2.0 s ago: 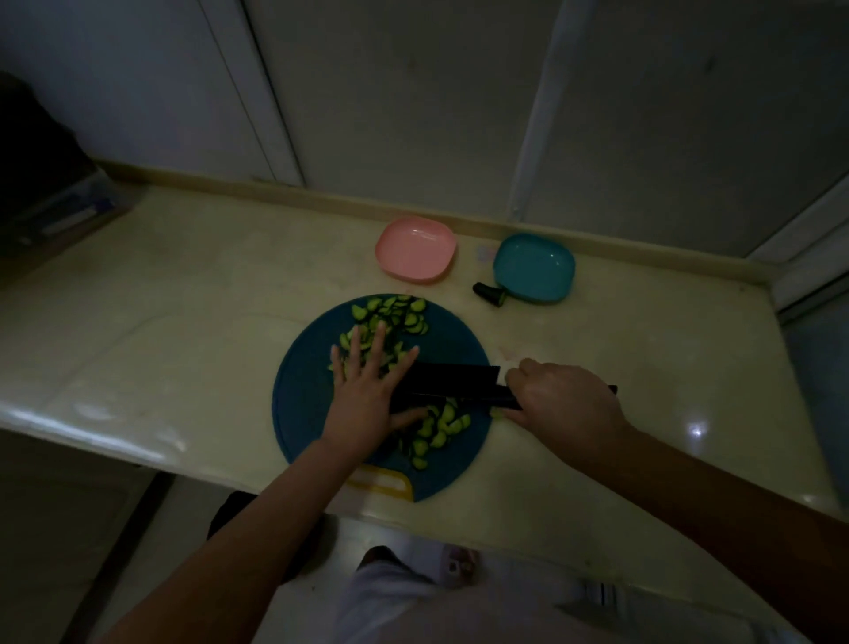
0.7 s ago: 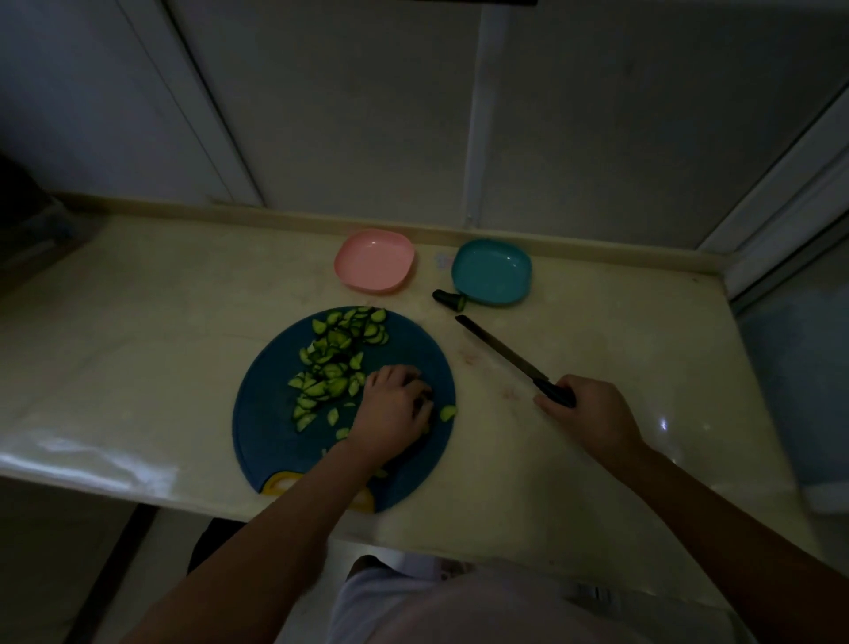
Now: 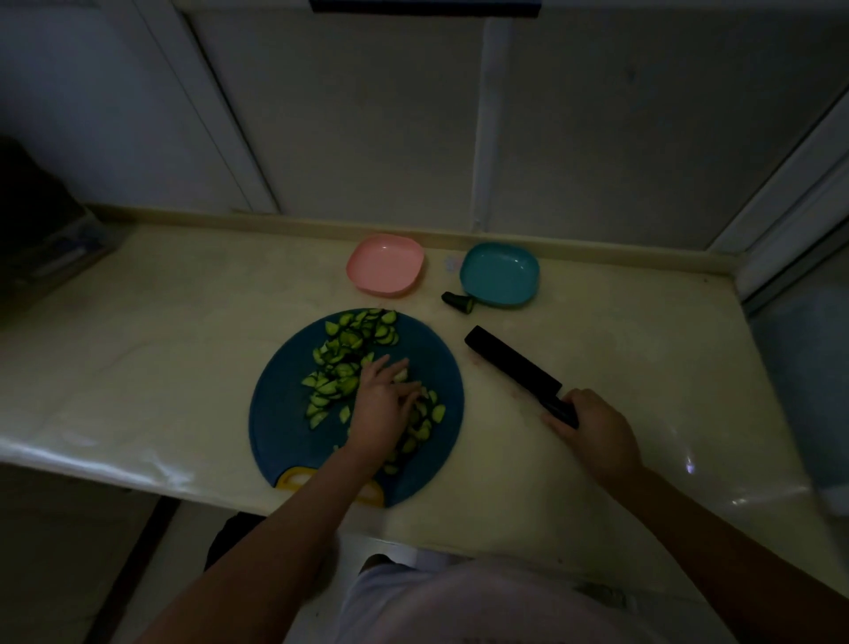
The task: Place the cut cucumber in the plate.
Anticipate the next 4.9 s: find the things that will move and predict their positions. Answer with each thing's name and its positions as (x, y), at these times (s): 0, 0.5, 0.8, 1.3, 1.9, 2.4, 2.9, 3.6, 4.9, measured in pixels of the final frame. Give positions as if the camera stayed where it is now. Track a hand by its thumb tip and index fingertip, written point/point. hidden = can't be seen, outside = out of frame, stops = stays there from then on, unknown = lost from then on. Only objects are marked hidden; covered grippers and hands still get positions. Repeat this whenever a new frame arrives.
round teal cutting board with yellow handle: (357, 405) (357, 405) (357, 405) (365, 406) (367, 410) (280, 335) (242, 325) (287, 338) (279, 329)
pink plate: (386, 264) (386, 264) (386, 264) (386, 264) (386, 264) (386, 264) (370, 271) (400, 297) (400, 297)
pile of cucumber slices: (353, 368) (361, 371) (368, 384) (368, 386) (368, 386) (272, 307) (233, 296) (267, 302) (276, 300)
left hand: (412, 392)/(417, 386) (385, 379)/(387, 368) (380, 387)/(377, 378) (280, 394)/(264, 388) (246, 391)/(257, 419) (152, 324)/(198, 347) (118, 311)/(162, 330) (167, 323)/(205, 346) (176, 312)/(213, 330)
right hand: (546, 413)/(564, 408) (545, 418)/(561, 409) (539, 417)/(560, 404) (456, 392)/(460, 406) (459, 376)/(446, 384) (401, 260)/(407, 283) (342, 272)/(339, 279) (242, 381)/(246, 376) (365, 312)/(365, 310)

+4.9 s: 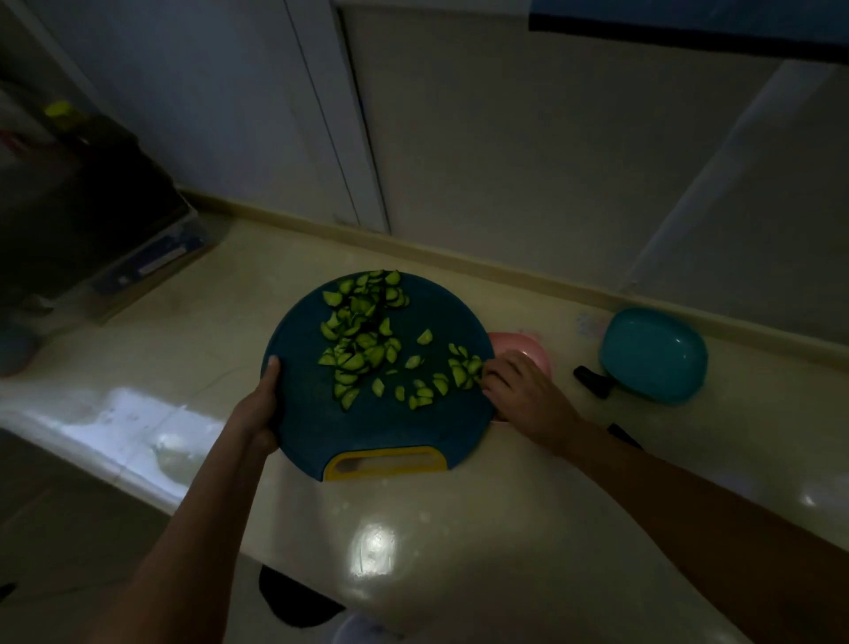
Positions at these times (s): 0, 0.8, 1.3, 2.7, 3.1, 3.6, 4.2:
round teal cutting board with yellow handle: (381, 376) (398, 373) (391, 373) (413, 409) (411, 402) (401, 372) (384, 354)
pile of cucumber slices: (381, 343) (395, 342) (380, 332) (400, 353) (405, 357) (392, 345) (381, 327)
left hand: (282, 356)/(314, 372) (295, 348)/(329, 366) (293, 349)/(323, 368) (315, 342)/(341, 373) (317, 346)/(342, 373) (307, 343)/(340, 363) (295, 322)/(325, 341)
right hand: (487, 383)/(486, 380) (402, 400)/(415, 352) (463, 399)/(463, 383) (422, 333)/(419, 305) (432, 392)/(434, 356) (442, 402)/(442, 373) (497, 370)/(502, 356)

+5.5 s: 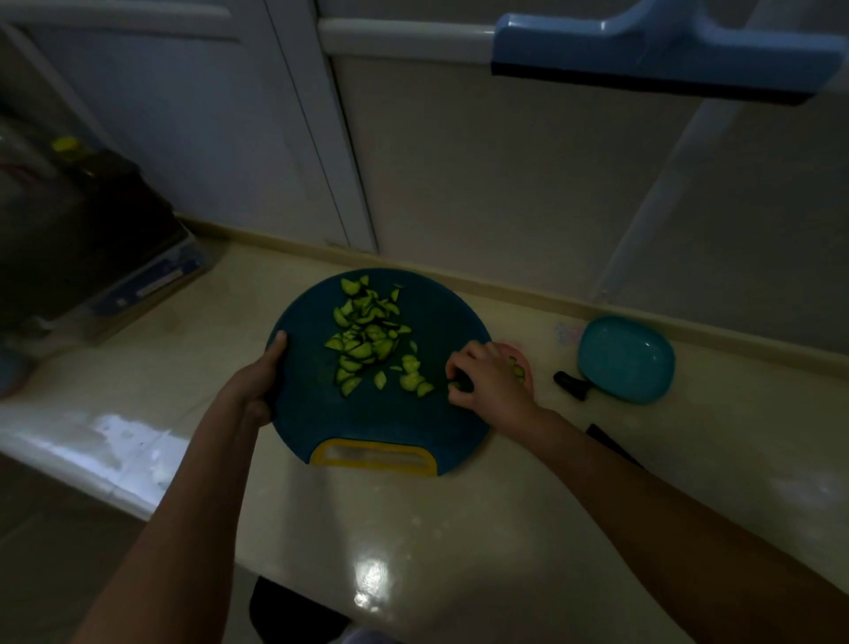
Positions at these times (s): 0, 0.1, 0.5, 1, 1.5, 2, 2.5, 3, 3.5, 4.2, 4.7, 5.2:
round teal cutting board with yellow handle: (382, 370) (380, 372) (375, 366) (360, 350) (409, 407) (415, 452) (412, 448) (404, 444) (372, 443) (333, 428) (374, 413) (393, 391)
pile of cucumber slices: (373, 337) (371, 339) (367, 334) (348, 318) (401, 360) (412, 407) (426, 405) (416, 408) (390, 404) (356, 389) (385, 368) (401, 356)
left hand: (287, 334)/(317, 359) (286, 333)/(317, 357) (285, 330)/(314, 353) (260, 320)/(293, 341) (317, 330)/(339, 363) (345, 352)/(353, 390) (351, 354)/(358, 389) (341, 353)/(348, 388) (307, 357)/(316, 392) (258, 341)/(276, 373) (298, 320)/(317, 356) (287, 343)/(326, 362)
right hand: (448, 390)/(451, 378) (453, 388)/(453, 377) (456, 389)/(458, 381) (498, 364)/(498, 363) (387, 341)/(392, 271) (407, 405)/(399, 375) (444, 393)/(438, 369) (465, 385)/(462, 365) (478, 370)/(480, 351) (502, 357)/(485, 354) (481, 333)/(468, 336) (497, 336)/(482, 330)

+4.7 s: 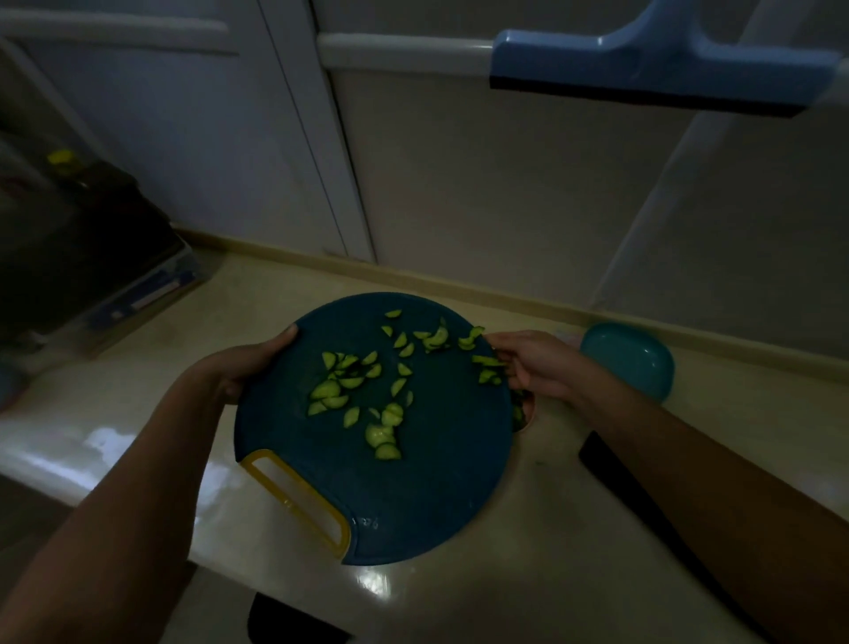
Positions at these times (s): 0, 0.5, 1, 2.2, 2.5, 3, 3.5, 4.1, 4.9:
round teal cutting board with yellow handle: (375, 424) (394, 402) (393, 407) (371, 407) (354, 404) (362, 395) (359, 385) (413, 395) (413, 385)
pile of cucumber slices: (386, 378) (402, 366) (397, 372) (369, 379) (350, 376) (358, 369) (353, 358) (402, 356) (425, 368)
left hand: (298, 331)/(317, 367) (288, 355)/(326, 373) (296, 359)/(321, 370) (282, 373)/(303, 380) (261, 365)/(282, 373) (270, 355)/(292, 363) (260, 345)/(282, 353) (321, 350)/(341, 360) (321, 352)/(335, 365)
right hand: (482, 342)/(468, 345) (497, 345)/(482, 339) (444, 354)/(444, 308) (473, 403)/(473, 393) (473, 374)/(471, 368) (461, 388)/(466, 377) (464, 335)/(464, 323) (341, 373)/(358, 323) (410, 427)/(402, 419)

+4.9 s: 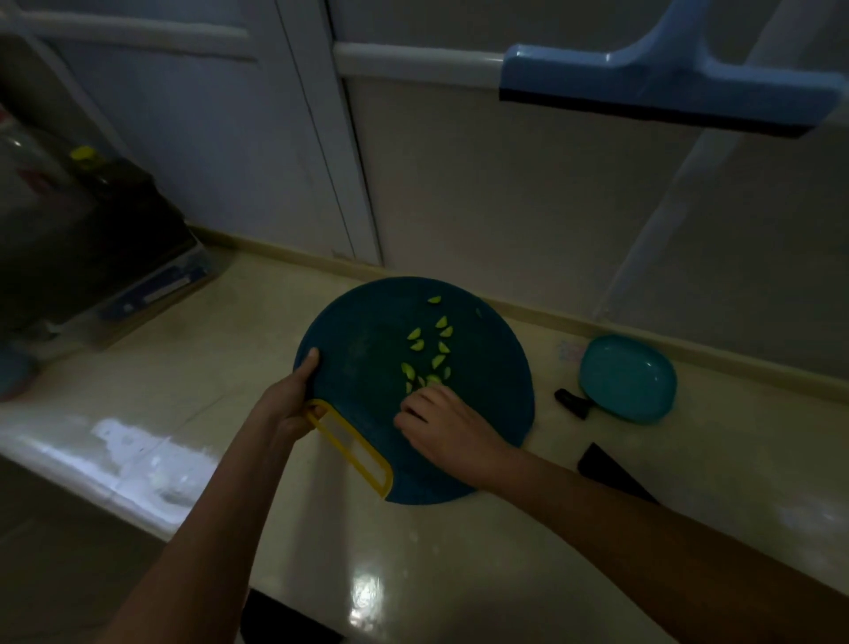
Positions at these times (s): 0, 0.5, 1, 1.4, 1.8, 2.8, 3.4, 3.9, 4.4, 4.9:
round teal cutting board with yellow handle: (414, 389) (413, 375) (410, 365) (412, 363) (417, 365) (377, 369) (352, 355) (372, 359) (410, 364) (419, 370)
pile of cucumber slices: (426, 372) (432, 374) (426, 365) (429, 362) (432, 364) (513, 386) (490, 414) (490, 414) (414, 354) (443, 340)
left hand: (325, 352)/(338, 365) (326, 347)/(341, 358) (321, 339)/(342, 348) (323, 338)/(343, 346) (327, 339)/(346, 348) (295, 363)/(308, 368) (258, 351)/(277, 353) (283, 349)/(301, 355) (316, 344)/(338, 346) (328, 349)/(352, 355)
right hand: (409, 431)/(401, 422) (421, 410)/(429, 384) (413, 397)/(421, 359) (416, 394)/(428, 357) (422, 396)/(431, 363) (465, 408)/(464, 395) (441, 359)/(442, 346) (494, 381)/(490, 383) (384, 312)/(409, 267) (396, 370)/(399, 366)

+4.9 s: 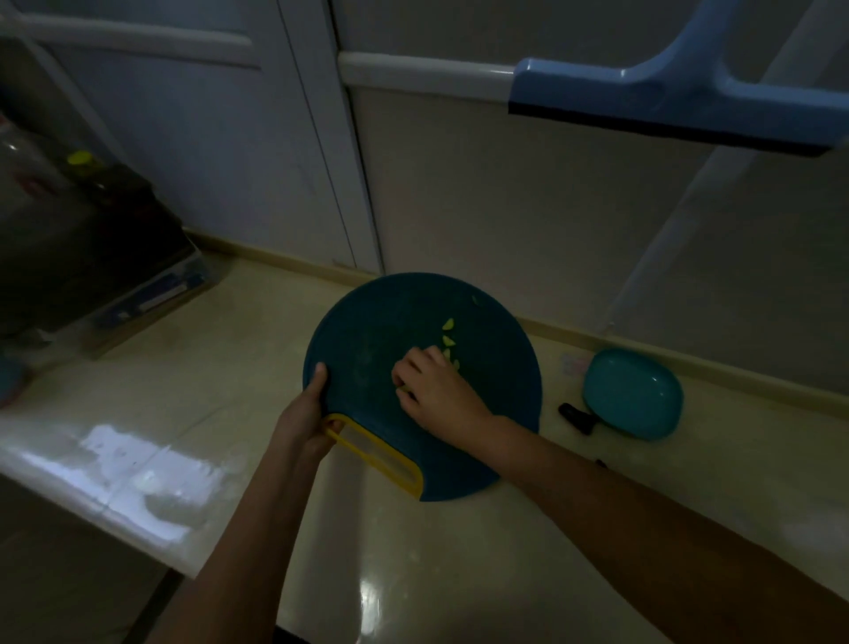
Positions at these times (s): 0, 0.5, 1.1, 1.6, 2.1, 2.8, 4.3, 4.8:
round teal cutting board with yellow handle: (422, 385) (429, 382) (426, 377) (424, 372) (418, 373) (394, 377) (383, 361) (393, 366)
pile of cucumber slices: (447, 356) (468, 396) (462, 392) (469, 391) (462, 399) (502, 428) (512, 437) (512, 437)
left hand: (328, 363)/(353, 369) (337, 364)/(357, 367) (335, 365)/(355, 370) (334, 358)/(351, 363) (328, 357)/(346, 364) (309, 372)/(324, 376) (292, 354)/(310, 360) (295, 361)/(312, 368)
right hand: (399, 386)/(401, 381) (461, 321)/(458, 303) (447, 405)/(452, 401) (435, 408)/(446, 359) (441, 404)/(451, 396) (499, 424)/(500, 415) (509, 403)/(503, 404) (587, 427)/(585, 413)

